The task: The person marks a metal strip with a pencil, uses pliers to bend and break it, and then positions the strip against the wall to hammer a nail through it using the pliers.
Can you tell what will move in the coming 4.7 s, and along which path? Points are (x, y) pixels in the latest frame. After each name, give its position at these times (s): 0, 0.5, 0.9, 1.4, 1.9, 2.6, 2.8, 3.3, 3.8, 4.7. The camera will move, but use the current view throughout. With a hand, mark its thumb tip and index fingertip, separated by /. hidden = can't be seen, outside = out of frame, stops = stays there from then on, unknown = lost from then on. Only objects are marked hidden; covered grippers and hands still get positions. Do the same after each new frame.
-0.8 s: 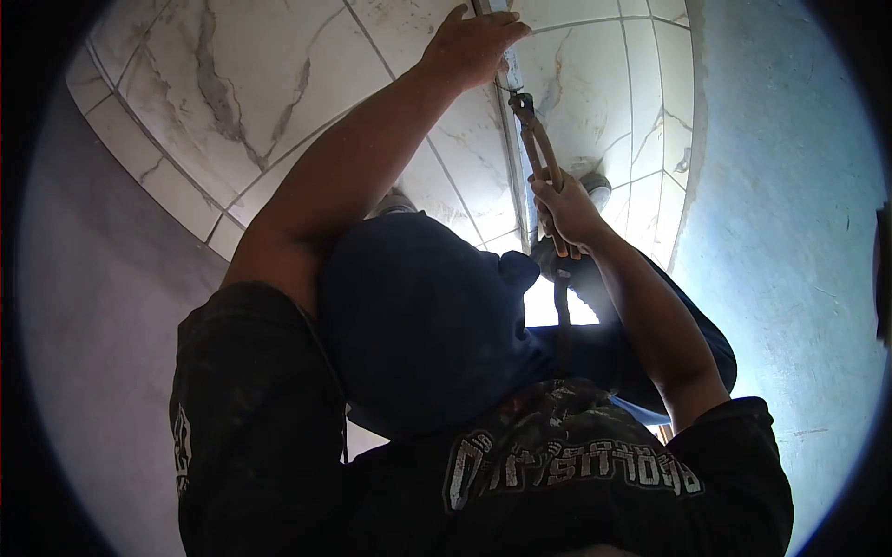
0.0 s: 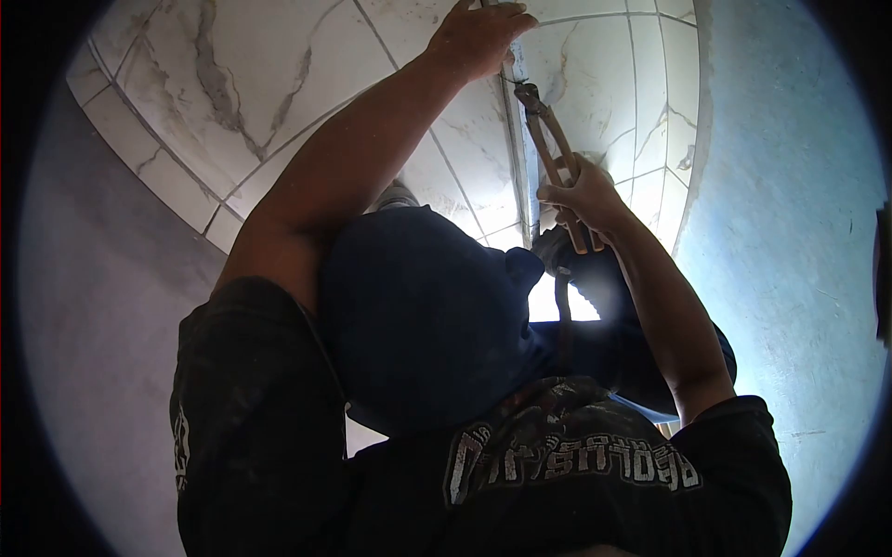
long-handled pincer pliers: (556, 159) (566, 154) (563, 156) (562, 160) (559, 163) (562, 155) (576, 149) stops
right hand: (543, 179)/(543, 175) (566, 179)/(582, 164) (566, 168)/(551, 180) (572, 166)/(542, 176) (563, 172)/(542, 173) (566, 158)/(553, 176) (582, 146)/(563, 170) (585, 184)/(566, 160) (573, 173)/(593, 169) (589, 181)/(583, 166)

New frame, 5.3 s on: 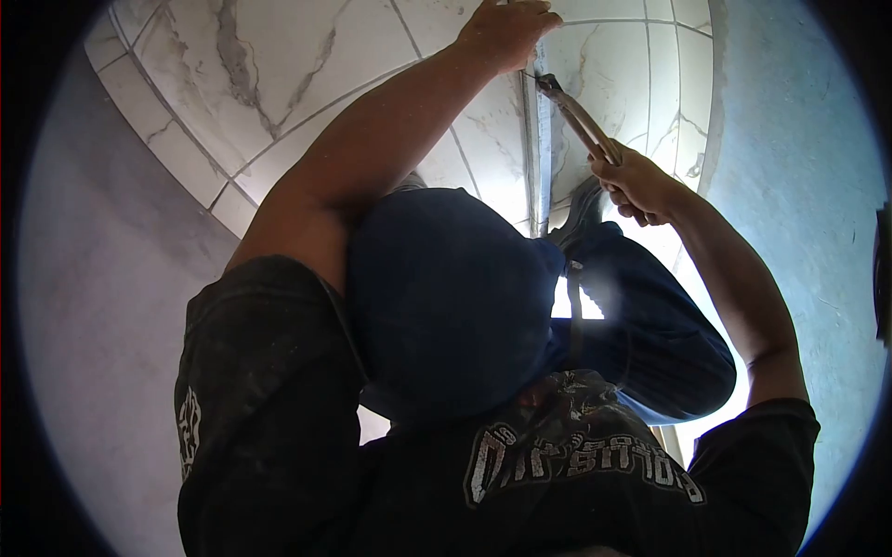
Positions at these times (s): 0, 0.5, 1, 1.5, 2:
right hand: (598, 165)/(599, 166) (604, 163)/(599, 164) (617, 169)/(621, 150) (609, 159)/(612, 180) (610, 180)/(598, 165)

